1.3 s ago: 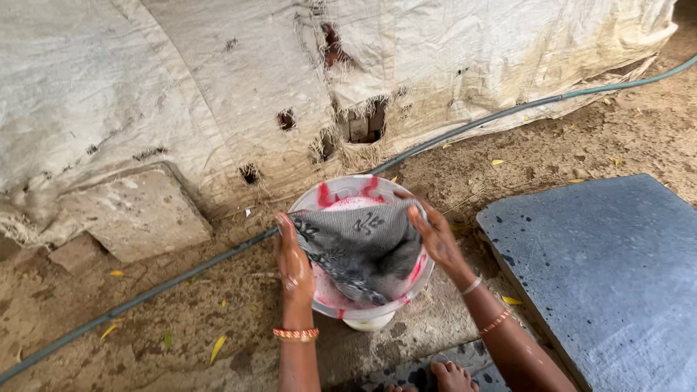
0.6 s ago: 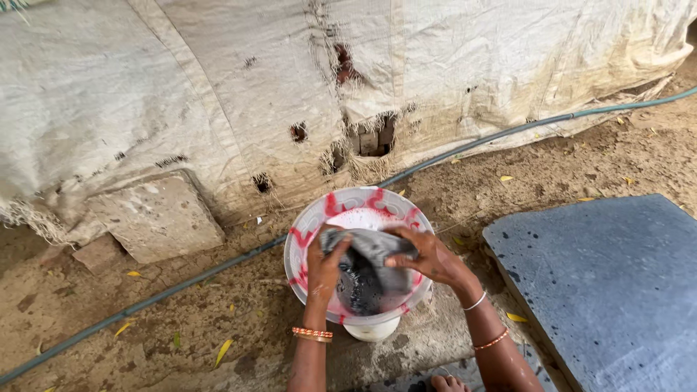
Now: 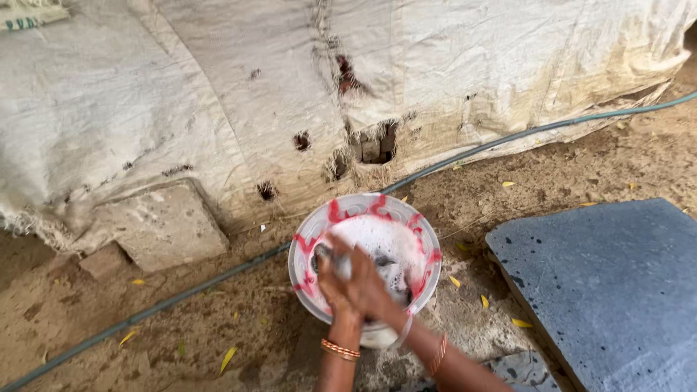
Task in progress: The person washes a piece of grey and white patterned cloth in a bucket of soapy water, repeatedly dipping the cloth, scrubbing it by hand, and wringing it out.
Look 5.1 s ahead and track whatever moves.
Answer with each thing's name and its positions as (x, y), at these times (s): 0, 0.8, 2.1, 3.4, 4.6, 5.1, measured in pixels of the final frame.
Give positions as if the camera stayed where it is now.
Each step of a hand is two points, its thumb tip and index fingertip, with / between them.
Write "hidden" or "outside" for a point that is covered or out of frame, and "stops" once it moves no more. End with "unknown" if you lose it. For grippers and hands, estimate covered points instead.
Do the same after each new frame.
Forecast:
grey and white patterned cloth: (365, 272) (367, 290) (375, 257) (374, 260) (378, 263) (358, 253)
left hand: (325, 259)/(333, 245) (311, 257)/(324, 238) (357, 290)/(356, 285) (357, 309)/(367, 290) (360, 291)/(368, 276) (293, 244)/(306, 228)
right hand: (326, 266)/(328, 241) (315, 290)/(317, 259) (387, 300)/(384, 288) (394, 295)/(385, 277) (393, 275)/(393, 276) (418, 224)/(414, 228)

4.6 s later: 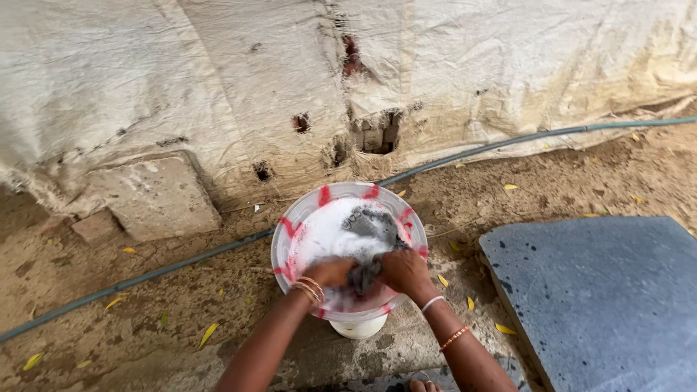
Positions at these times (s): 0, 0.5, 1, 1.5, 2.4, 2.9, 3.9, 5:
grey and white patterned cloth: (368, 253) (346, 241) (367, 236) (361, 257) (345, 225) (367, 270) (353, 238) (366, 233)
left hand: (348, 280)/(358, 265) (282, 227)/(296, 212) (328, 251)/(319, 219) (334, 290)/(350, 265) (284, 220)/(276, 203) (353, 292)/(357, 253) (321, 214)/(320, 205) (310, 206)/(311, 201)
right hand: (381, 266)/(382, 267) (411, 218)/(407, 221) (420, 210)/(416, 209) (366, 285)/(364, 269) (405, 185)/(406, 170) (385, 274)/(370, 254) (396, 211)/(374, 198) (420, 206)/(410, 175)

